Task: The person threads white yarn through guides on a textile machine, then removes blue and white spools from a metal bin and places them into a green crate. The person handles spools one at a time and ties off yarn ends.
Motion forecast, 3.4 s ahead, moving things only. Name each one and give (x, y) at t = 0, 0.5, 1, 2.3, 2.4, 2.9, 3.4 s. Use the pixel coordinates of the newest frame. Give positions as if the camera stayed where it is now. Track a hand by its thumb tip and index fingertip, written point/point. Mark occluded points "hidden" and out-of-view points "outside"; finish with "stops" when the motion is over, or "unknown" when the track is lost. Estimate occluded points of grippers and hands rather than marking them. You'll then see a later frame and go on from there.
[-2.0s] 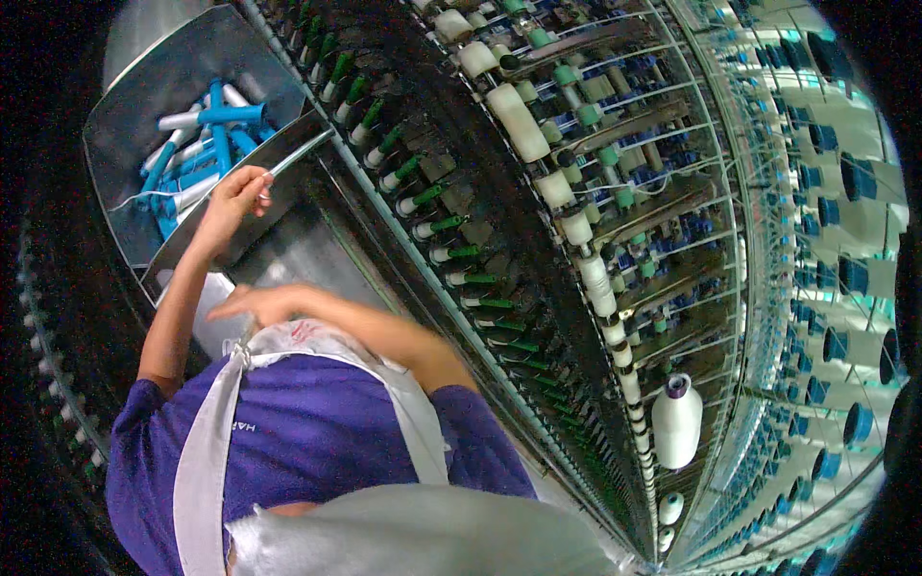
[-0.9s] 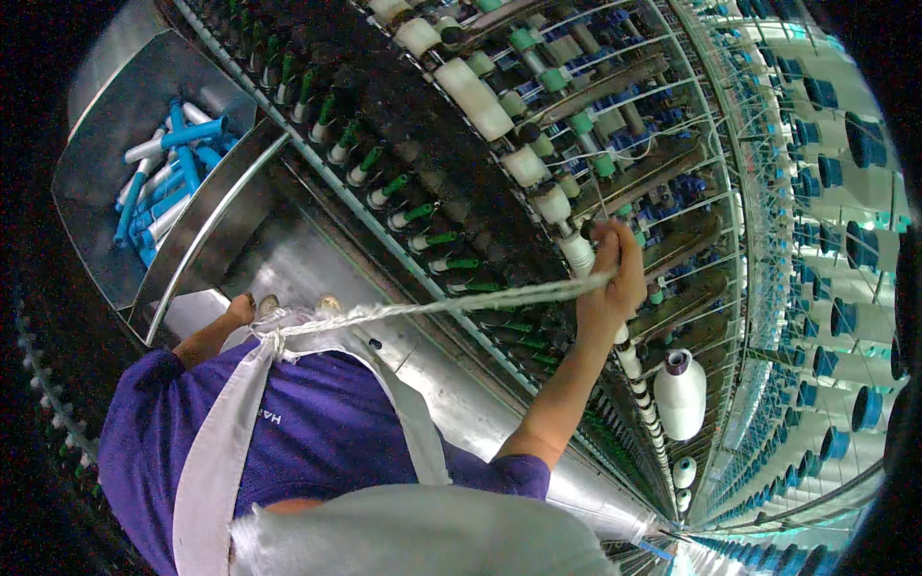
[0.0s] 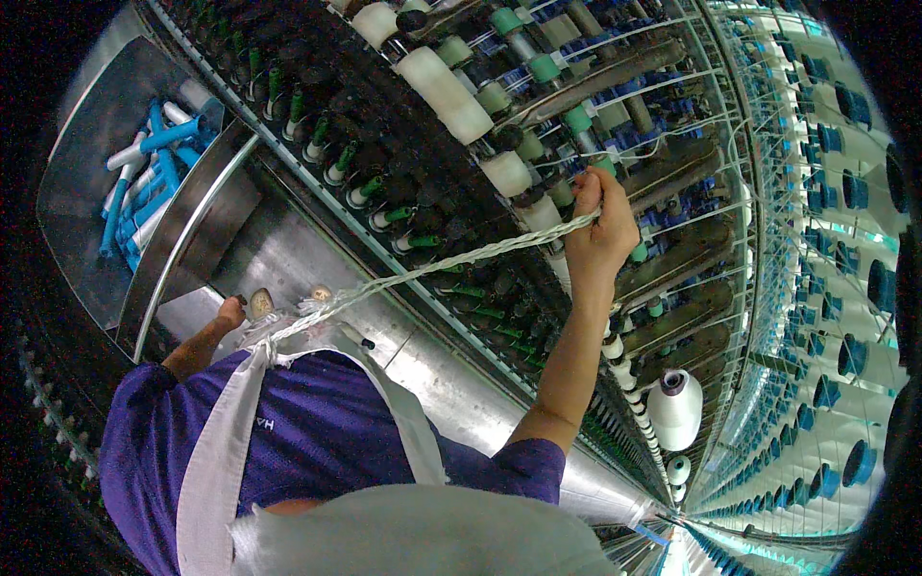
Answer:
left hand: (240, 312)/(244, 304) (248, 308)/(252, 303) (246, 314)/(250, 308) (186, 412)/(179, 404) (151, 519)/(144, 516) unknown
right hand: (588, 176)/(591, 168) (587, 175)/(590, 170) (581, 171)/(580, 165) (230, 286)/(220, 276) (212, 312)/(201, 306) (146, 324)/(123, 324) (193, 224)/(157, 194)

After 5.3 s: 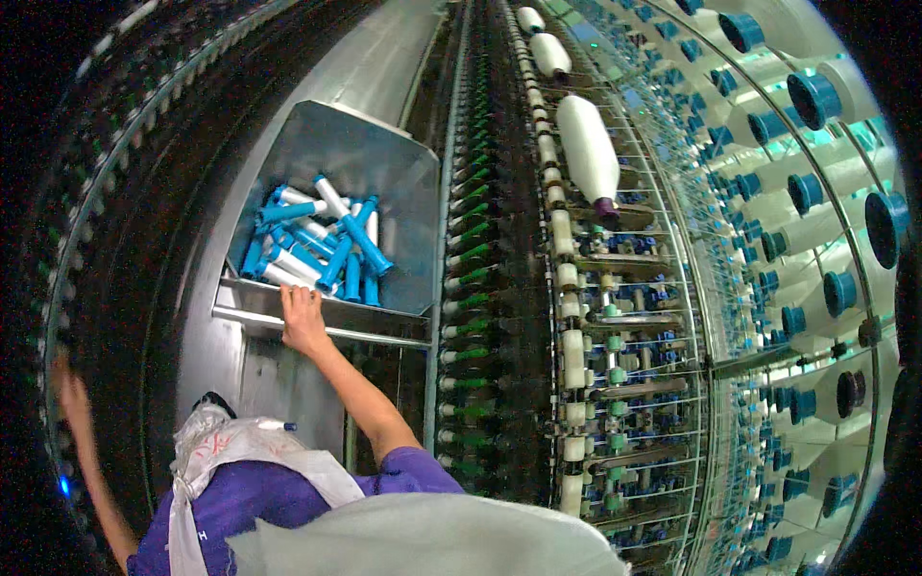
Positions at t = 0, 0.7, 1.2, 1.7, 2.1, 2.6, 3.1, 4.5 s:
metal bin cart: (334, 230) (378, 163) (378, 163) (378, 163) (378, 163) (367, 134) (373, 125) (401, 124)
nearly empty blue spool: hidden (776, 120) (776, 120) (785, 106) (641, 172) (378, 88) (378, 88) hidden
full white spool with purple core: (588, 151) (588, 151) (588, 151) (588, 151) (588, 151) (588, 151) (595, 164) (703, 214)
left hand: (67, 369)/(66, 355) (413, 157)/(421, 146) (720, 142)/(722, 125) (780, 135)/(779, 123) (641, 214)/(668, 192) (331, 194)/(348, 161) (327, 204)/(358, 178) (658, 210)/(669, 207)
right hand: (291, 326)/(286, 284) (496, 204)/(501, 191) (687, 170)/(707, 168) (678, 199)/(689, 194) (537, 213)/(570, 218) (428, 148)/(440, 133) (606, 227)/(625, 225) (603, 246)/(632, 261)

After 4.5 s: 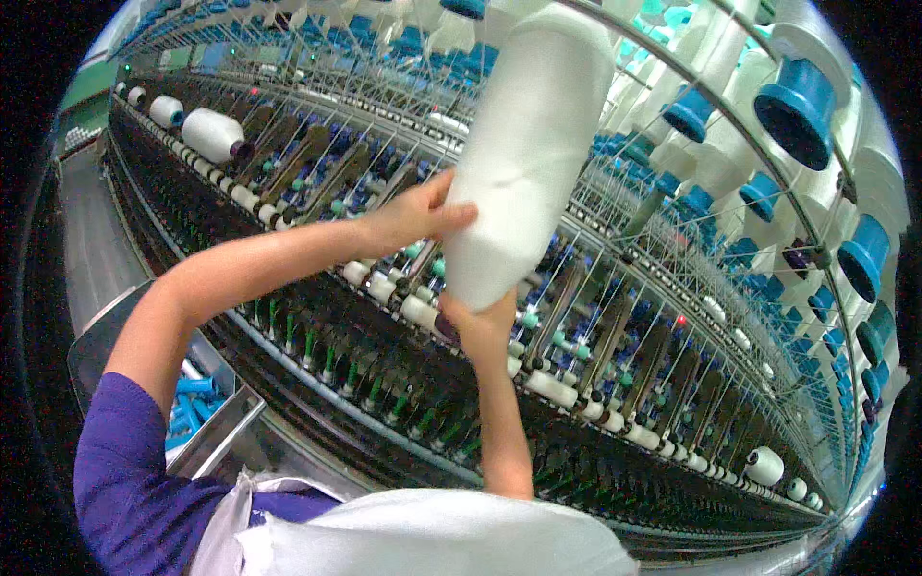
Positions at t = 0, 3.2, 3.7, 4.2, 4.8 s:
short white yarn strand: hidden (482, 225) (443, 212) (453, 227) (489, 247)
left hand: (477, 214)/(475, 177) (477, 234)/(481, 235) (429, 205)/(430, 208) (448, 211)/(442, 226) (452, 253)/(452, 250)

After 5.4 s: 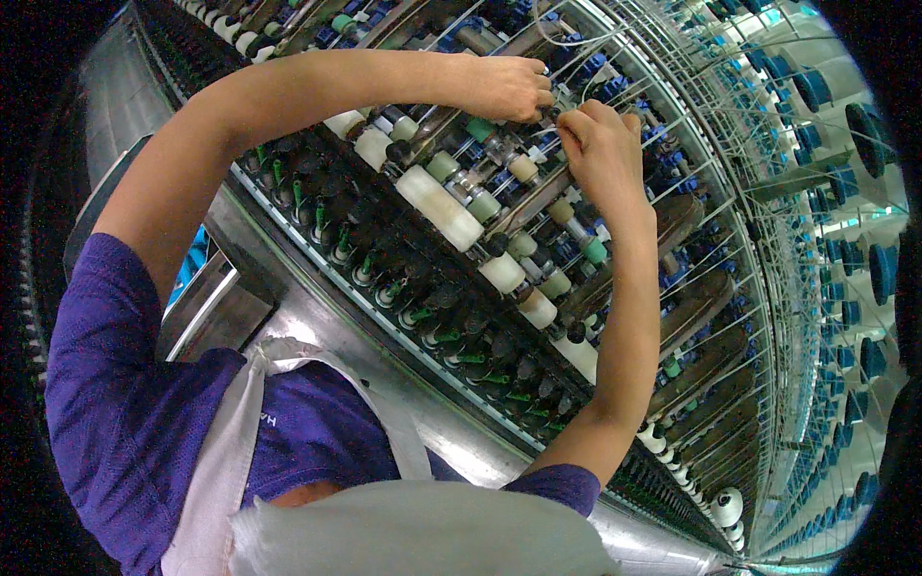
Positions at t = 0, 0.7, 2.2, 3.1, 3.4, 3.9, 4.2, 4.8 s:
short white yarn strand: (555, 115) (445, 94) (452, 429) (371, 524) (355, 542) (355, 542) hidden hidden
left hand: (509, 111)/(515, 108) (386, 71)/(382, 73) (462, 515)/(457, 514) outside outside (467, 561)/(466, 560) (513, 541)/(512, 537) outside
right hand: (562, 127)/(566, 124) (531, 100)/(531, 96) (445, 513)/(474, 502) (402, 567)/(401, 570) (359, 530)/(357, 534) (359, 552)/(355, 553) outside outside

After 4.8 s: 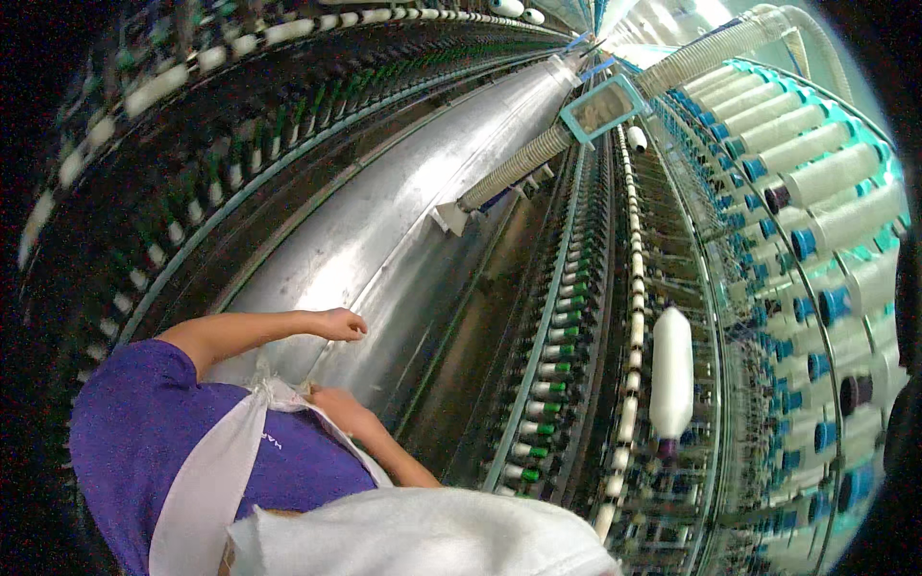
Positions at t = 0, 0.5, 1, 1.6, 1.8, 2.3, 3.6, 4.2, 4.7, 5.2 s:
left hand: (361, 340)/(366, 335) (397, 200)/(397, 201) (493, 143)/(492, 146) (519, 113)/(516, 116) (524, 111)/(522, 114) (537, 113)/(536, 116) (514, 114)/(512, 117) (497, 158)/(494, 165) (459, 245)/(451, 256) (408, 380)/(402, 394)
right hand: (309, 414)/(304, 406) (392, 260)/(393, 262) (477, 157)/(470, 161) (531, 116)/(528, 115) (531, 117)/(528, 115) (540, 114)/(536, 114) (530, 113)/(529, 114) (488, 129)/(489, 134) (453, 199)/(450, 205) (360, 349)/(360, 360)

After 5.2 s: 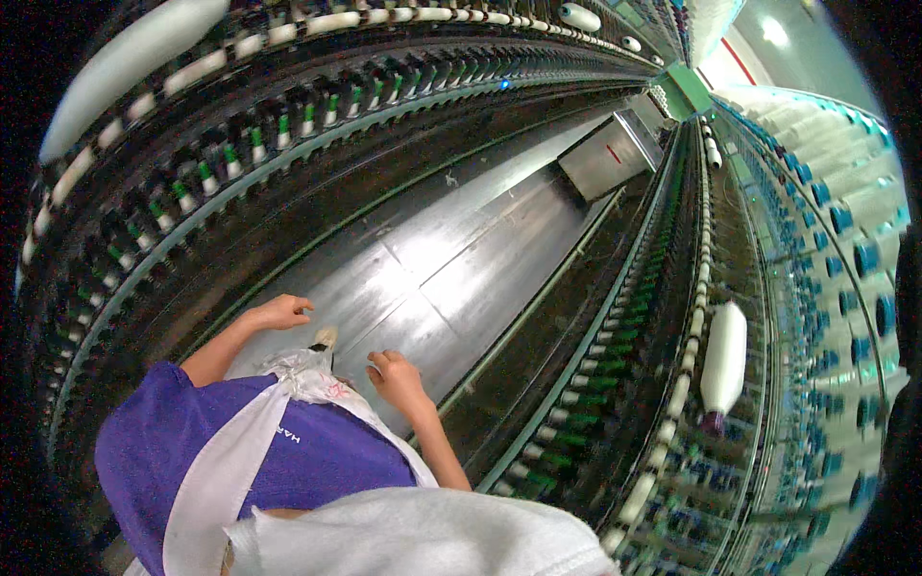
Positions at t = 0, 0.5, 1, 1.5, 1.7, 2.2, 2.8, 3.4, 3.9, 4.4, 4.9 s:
green bobbin with white yarn: hidden hidden (508, 67) (505, 67) (496, 66) (513, 47) (573, 92) (551, 109) (550, 109) (535, 98) (455, 105)
left hand: (307, 322)/(314, 310) (479, 182)/(477, 181) (514, 124)/(508, 126) (503, 72)/(488, 62) (493, 65)/(480, 59) (510, 43)/(505, 42) (551, 65)/(553, 76) (539, 120)/(534, 105) (533, 117)/(533, 105) (525, 110)/(523, 94) (449, 113)/(438, 104)
right hand: (371, 370)/(372, 359) (513, 288)/(516, 282) (565, 184)/(565, 178) (551, 155)/(548, 150) (544, 156)/(540, 151) (553, 156)/(548, 150) (566, 104)/(562, 99) (548, 123)/(543, 119) (545, 118)/(545, 121) (550, 89)/(546, 92) (521, 96)/(519, 97)

